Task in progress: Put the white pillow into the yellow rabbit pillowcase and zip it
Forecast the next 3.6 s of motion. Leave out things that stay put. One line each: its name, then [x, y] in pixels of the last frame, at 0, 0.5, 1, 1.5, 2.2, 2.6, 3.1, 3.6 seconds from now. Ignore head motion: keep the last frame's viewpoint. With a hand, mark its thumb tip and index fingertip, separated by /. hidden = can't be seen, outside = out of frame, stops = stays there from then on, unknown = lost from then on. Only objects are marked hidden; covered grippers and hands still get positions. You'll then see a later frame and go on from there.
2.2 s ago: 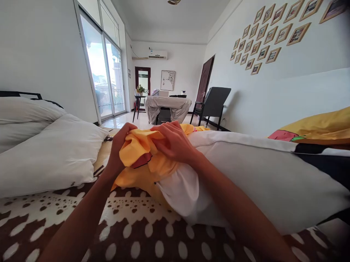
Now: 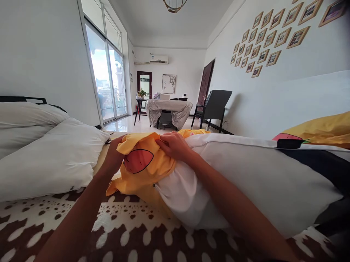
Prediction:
yellow rabbit pillowcase: [148, 167] [145, 168] [141, 171] [144, 167] [145, 165] stops
left hand: [135, 144]/[137, 141] [132, 148]/[135, 144] [128, 152]/[130, 149] [133, 149]/[135, 144] [137, 146]/[138, 144] [136, 147]/[138, 144] [136, 146]/[137, 142] [138, 140]/[136, 137]
right hand: [156, 140]/[169, 146] [153, 143]/[163, 149] [151, 141]/[161, 148] stops

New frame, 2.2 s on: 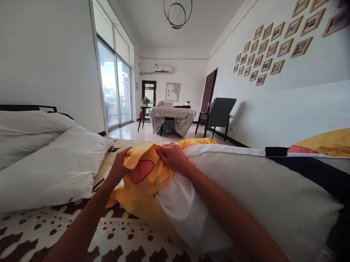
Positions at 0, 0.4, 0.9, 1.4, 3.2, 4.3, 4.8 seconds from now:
yellow rabbit pillowcase: [145, 179] [145, 181] [145, 180] [146, 178] [153, 156] [150, 153] [150, 157]
left hand: [138, 158]/[139, 156] [137, 159]/[139, 156] [137, 158]/[139, 153] [139, 152]/[137, 148] unknown
right hand: [156, 150]/[163, 158] [156, 151]/[162, 159] [156, 152]/[162, 159] [159, 152]/[164, 159] [159, 146]/[156, 143] [150, 148]/[149, 144] [151, 150]/[148, 147]

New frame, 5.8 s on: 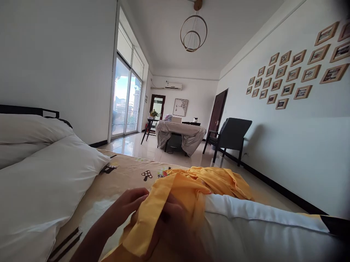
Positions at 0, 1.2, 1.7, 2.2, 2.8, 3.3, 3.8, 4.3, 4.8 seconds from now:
yellow rabbit pillowcase: [159, 211] [137, 240] [132, 243] [133, 243] [123, 241] [130, 241] [120, 249] [121, 247] [119, 256]
right hand: [147, 212]/[144, 208] [147, 176]/[150, 186] [132, 169]/[135, 177] [124, 169]/[128, 170] [118, 161]/[140, 168] [134, 173]/[139, 175] [98, 187]/[119, 193] [126, 171]/[129, 176] [123, 194]/[130, 205]

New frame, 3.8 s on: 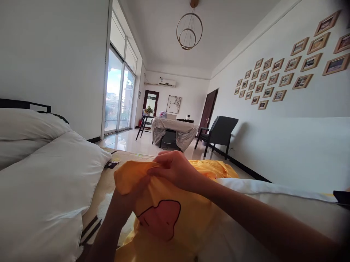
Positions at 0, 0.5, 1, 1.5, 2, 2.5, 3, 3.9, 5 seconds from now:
yellow rabbit pillowcase: [170, 215] [169, 213] [168, 220] [167, 219] [166, 219] [167, 219] [167, 221] [166, 206] [176, 202]
white pillow with dark trim: [260, 222] [260, 222] [260, 222] [260, 222] [260, 222] [260, 222] [260, 222] [260, 222] [308, 247]
left hand: [150, 174]/[142, 167] [149, 177]/[146, 169] [150, 180]/[153, 177] [156, 186]/[156, 180] [144, 174]/[143, 180] [150, 181]/[146, 182] [155, 188]/[153, 186] [124, 164]/[128, 165] [169, 178]/[164, 186]
right hand: [144, 172]/[159, 177] [160, 160]/[162, 164] [158, 178]/[166, 186] [157, 176]/[164, 183] [156, 186]/[161, 190] [155, 187]/[158, 191] [158, 195]/[159, 195] [175, 172]/[188, 175] [188, 147]/[191, 149]

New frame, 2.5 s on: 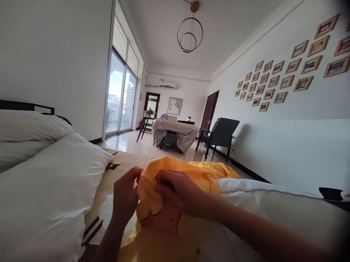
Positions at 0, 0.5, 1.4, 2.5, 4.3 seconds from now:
yellow rabbit pillowcase: [168, 218] [168, 220] [167, 206] [177, 202] [140, 199]
white pillow with dark trim: [261, 220] [261, 220] [261, 220] [304, 244] [238, 232]
left hand: [152, 181]/[148, 182] [156, 188]/[154, 186] [127, 165]/[130, 166] [170, 179]/[165, 186] [115, 194]/[108, 189]
right hand: [156, 187]/[159, 191] [159, 194]/[160, 195] [176, 173]/[189, 176] [189, 149]/[192, 151] [183, 158]/[183, 156]

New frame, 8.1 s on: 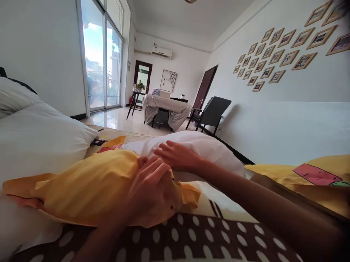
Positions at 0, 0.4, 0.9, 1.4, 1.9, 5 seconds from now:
yellow rabbit pillowcase: [101, 186] [97, 202] [103, 188] [147, 163] [137, 167] [117, 181]
white pillow with dark trim: [191, 156] [194, 169] [197, 187] [207, 186] [205, 186] [202, 188]
left hand: [168, 170]/[168, 180] [175, 177]/[173, 187] [175, 183]/[178, 172] [151, 174]/[164, 165] [156, 176]/[162, 181] unknown

